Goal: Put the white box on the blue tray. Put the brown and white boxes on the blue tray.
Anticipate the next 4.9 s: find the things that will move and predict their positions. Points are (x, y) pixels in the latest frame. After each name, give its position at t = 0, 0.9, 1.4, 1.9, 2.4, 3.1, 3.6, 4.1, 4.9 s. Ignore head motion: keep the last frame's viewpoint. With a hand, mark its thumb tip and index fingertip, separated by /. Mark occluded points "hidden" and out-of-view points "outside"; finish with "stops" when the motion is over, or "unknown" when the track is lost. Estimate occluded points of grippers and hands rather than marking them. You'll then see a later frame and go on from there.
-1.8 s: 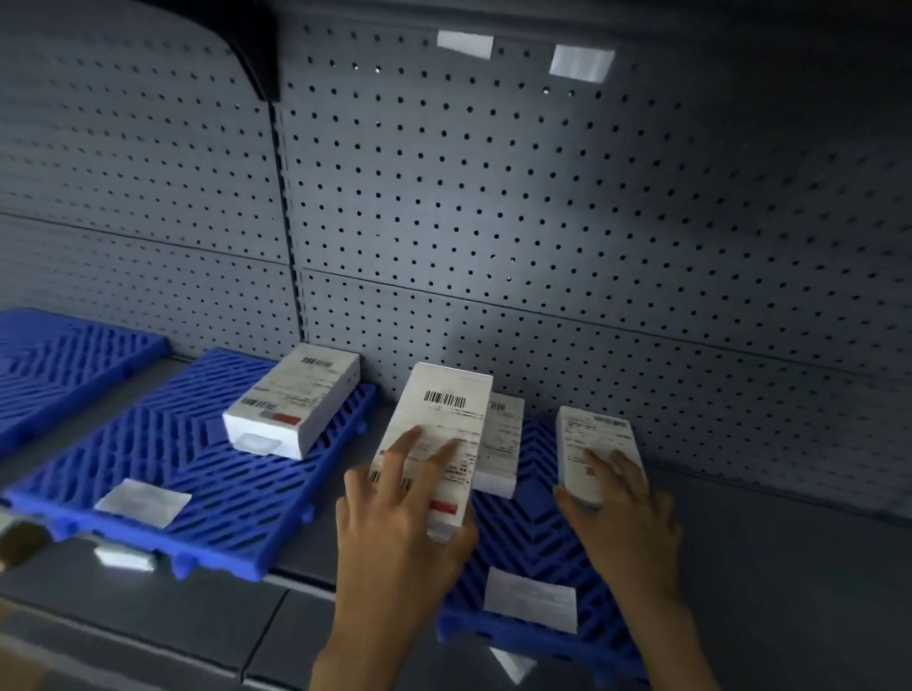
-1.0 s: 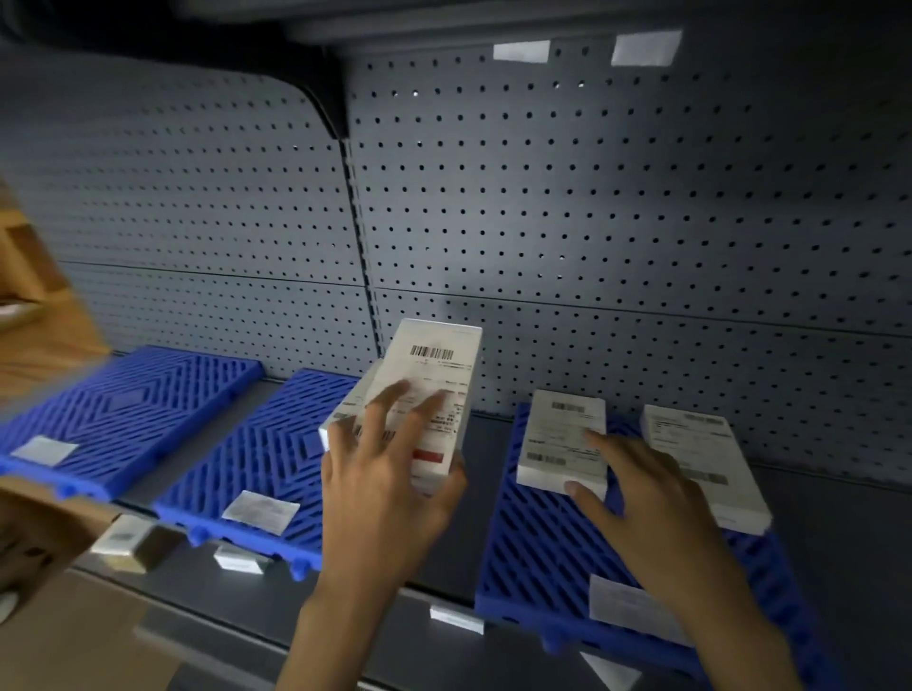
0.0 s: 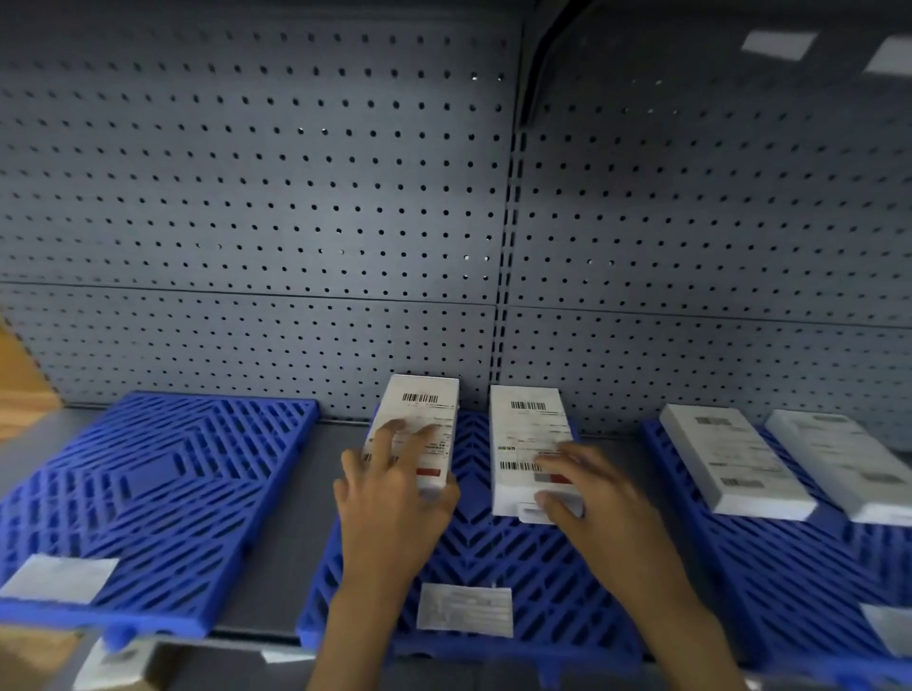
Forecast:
brown box with white label: (121, 667) (121, 667) (121, 667) (121, 667) (121, 667) (121, 667) (121, 667) (130, 659) outside
white box with red mark: (285, 655) (285, 655) (285, 655) (285, 655) (285, 655) (285, 655) (285, 655) (282, 624) outside
left hand: (446, 488)/(424, 434) (460, 500)/(423, 443) outside/(463, 686) outside outside outside outside/(134, 634) outside/(140, 657) outside
right hand: (541, 491)/(536, 458) (545, 520)/(546, 478) outside outside outside outside (239, 671)/(283, 617) (254, 687)/(273, 637) outside

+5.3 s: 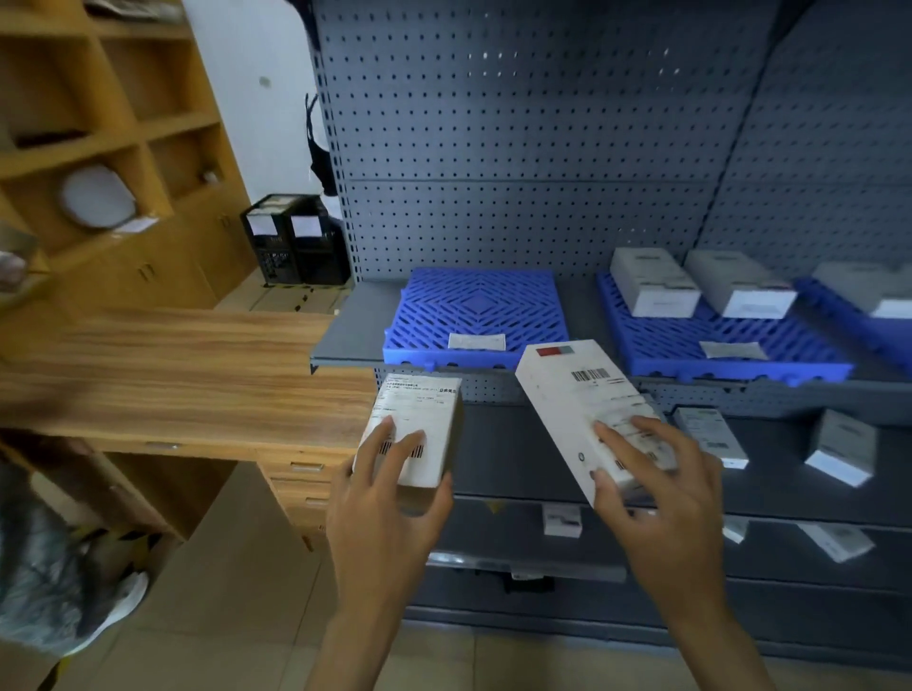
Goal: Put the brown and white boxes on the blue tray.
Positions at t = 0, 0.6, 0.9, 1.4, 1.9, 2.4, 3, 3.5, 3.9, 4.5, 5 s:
brown box with white label: (410, 432) (501, 276) (518, 264) (518, 260) (516, 269) stops
white box with red mark: (591, 416) (665, 281) (677, 254) (676, 253) (658, 259) stops
left hand: (449, 483)/(420, 439) (535, 301)/(513, 266) (552, 282)/(532, 252) (557, 272)/(532, 249) (565, 277)/(538, 244) (556, 331)/(540, 296) (639, 451)/(629, 408) (803, 537)/(777, 496) (810, 530)/(783, 494) (704, 457)/(681, 429) (674, 437)/(655, 419)
right hand: (602, 478)/(605, 430) (676, 312)/(680, 284) (684, 282)/(689, 256) (673, 273)/(681, 252) (644, 282)/(662, 260) (660, 297)/(686, 261) (752, 504)/(760, 469) outside (903, 568)/(888, 539) (784, 510)/(771, 492) (749, 499)/(739, 487)

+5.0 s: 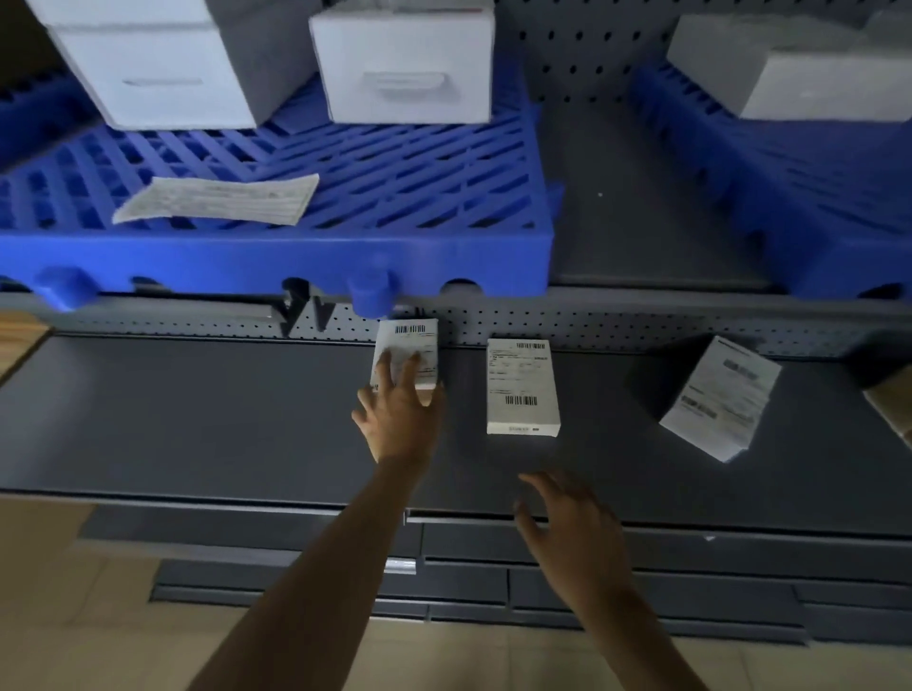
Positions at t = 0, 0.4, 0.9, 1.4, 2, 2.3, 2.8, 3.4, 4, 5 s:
brown box with white label: (405, 356) (371, 414) (370, 419) (358, 481) outside hidden outside outside outside outside
flat white box with barcodes: (522, 385) (522, 385) (533, 391) (566, 476) (831, 547) outside outside (751, 46) (741, 47) (741, 47)
left hand: (439, 390)/(418, 360) (400, 461)/(382, 403) (400, 470)/(383, 415) (387, 573)/(363, 476) unknown
right hand: (518, 501)/(520, 475) (486, 435)/(516, 388) (499, 436)/(530, 396) (531, 586)/(569, 488) unknown

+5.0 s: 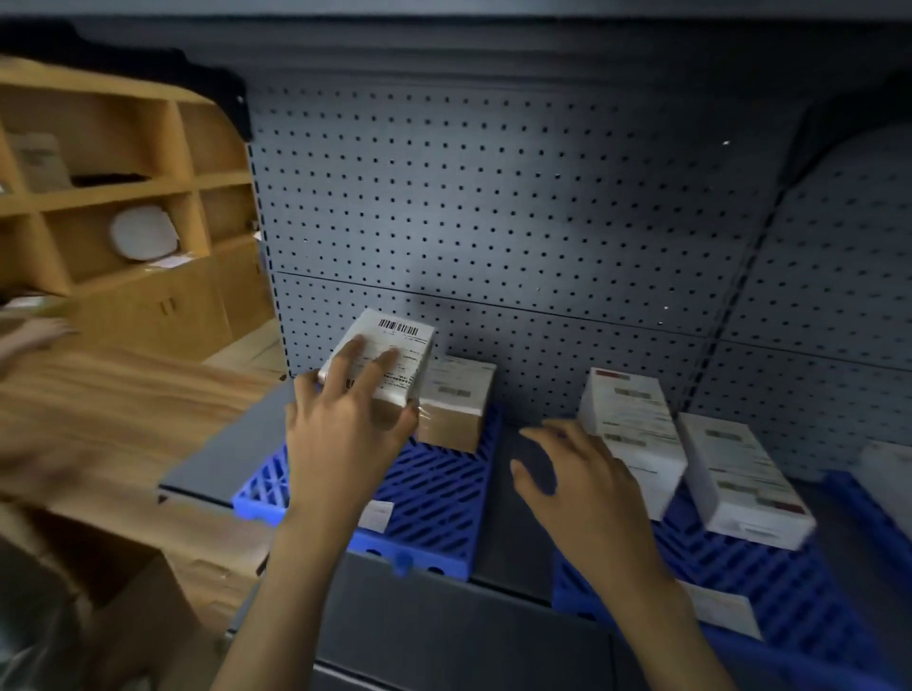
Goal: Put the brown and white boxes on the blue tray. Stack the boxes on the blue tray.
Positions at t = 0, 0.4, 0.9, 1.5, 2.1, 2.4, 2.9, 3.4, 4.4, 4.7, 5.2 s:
brown box with white label: (378, 360) (361, 369) (375, 368) (377, 383) stops
left hand: (408, 404)/(385, 357) (382, 407)/(365, 366) (399, 399)/(384, 366) (443, 464)/(433, 416) outside outside outside outside outside outside outside
right hand: (516, 462)/(528, 434) (497, 463)/(507, 442) (498, 460)/(508, 443) (579, 534)/(582, 504) outside outside outside outside outside outside outside

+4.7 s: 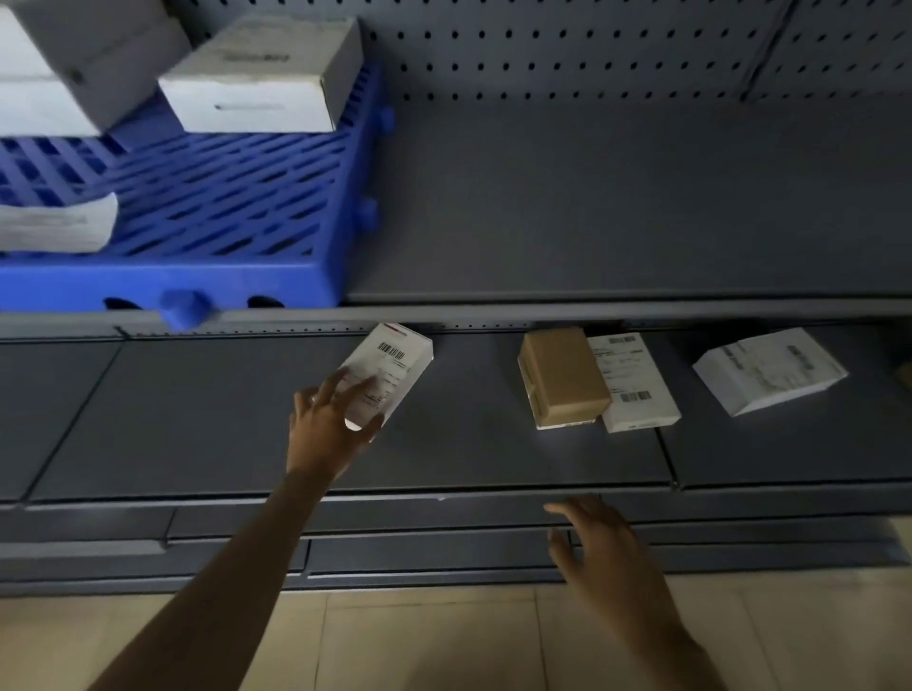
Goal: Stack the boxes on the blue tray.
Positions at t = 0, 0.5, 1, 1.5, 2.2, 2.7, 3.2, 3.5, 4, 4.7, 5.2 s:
white box with red stripe: (383, 375) (374, 400) (374, 400) (374, 401) (374, 400) (296, 443) (66, 607) outside outside outside outside
brown taped box with white label: (561, 376) (557, 371) (524, 386) (535, 382) (545, 398) (526, 479) (375, 673) outside hidden outside outside
left hand: (380, 426)/(369, 381) (394, 462)/(376, 403) (394, 459)/(373, 399) (394, 460)/(373, 402) (392, 459)/(373, 406) (317, 516)/(295, 464) outside outside unknown
right hand: (552, 531)/(544, 506) (535, 403)/(551, 365) (548, 398)/(556, 377) (524, 400)/(556, 368) (517, 436)/(544, 392) (498, 553)/(537, 476) outside outside unknown

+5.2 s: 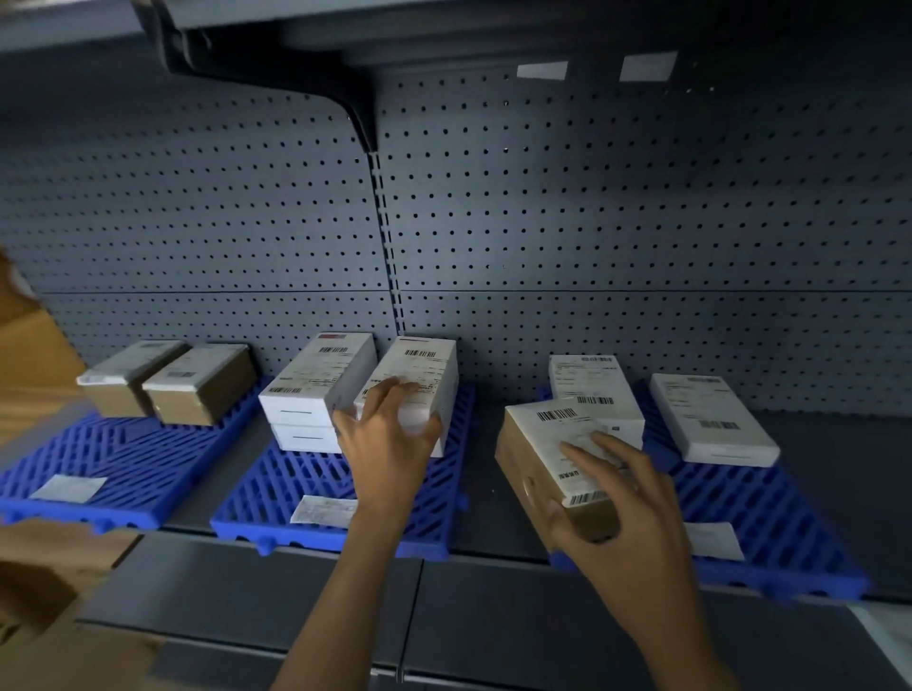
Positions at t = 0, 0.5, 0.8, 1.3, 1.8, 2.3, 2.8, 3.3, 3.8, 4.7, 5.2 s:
brown taped box with white label: (560, 467) (515, 479) (399, 509) (105, 482) (137, 364) (176, 338) (177, 343) (177, 343) (177, 343) hidden hidden
left hand: (434, 412)/(410, 390) (437, 426)/(408, 384) (281, 492)/(273, 446) outside/(5, 501) (27, 452)/(49, 436) (52, 420)/(71, 409) (46, 443)/(64, 426) (57, 547)/(86, 518) outside outside outside
right hand: (551, 517)/(565, 450) (500, 533)/(516, 464) (362, 571)/(384, 500) (40, 533)/(60, 469) (89, 384)/(120, 348) (125, 354)/(158, 327) (103, 388)/(135, 358) (96, 602)/(145, 569) outside outside outside

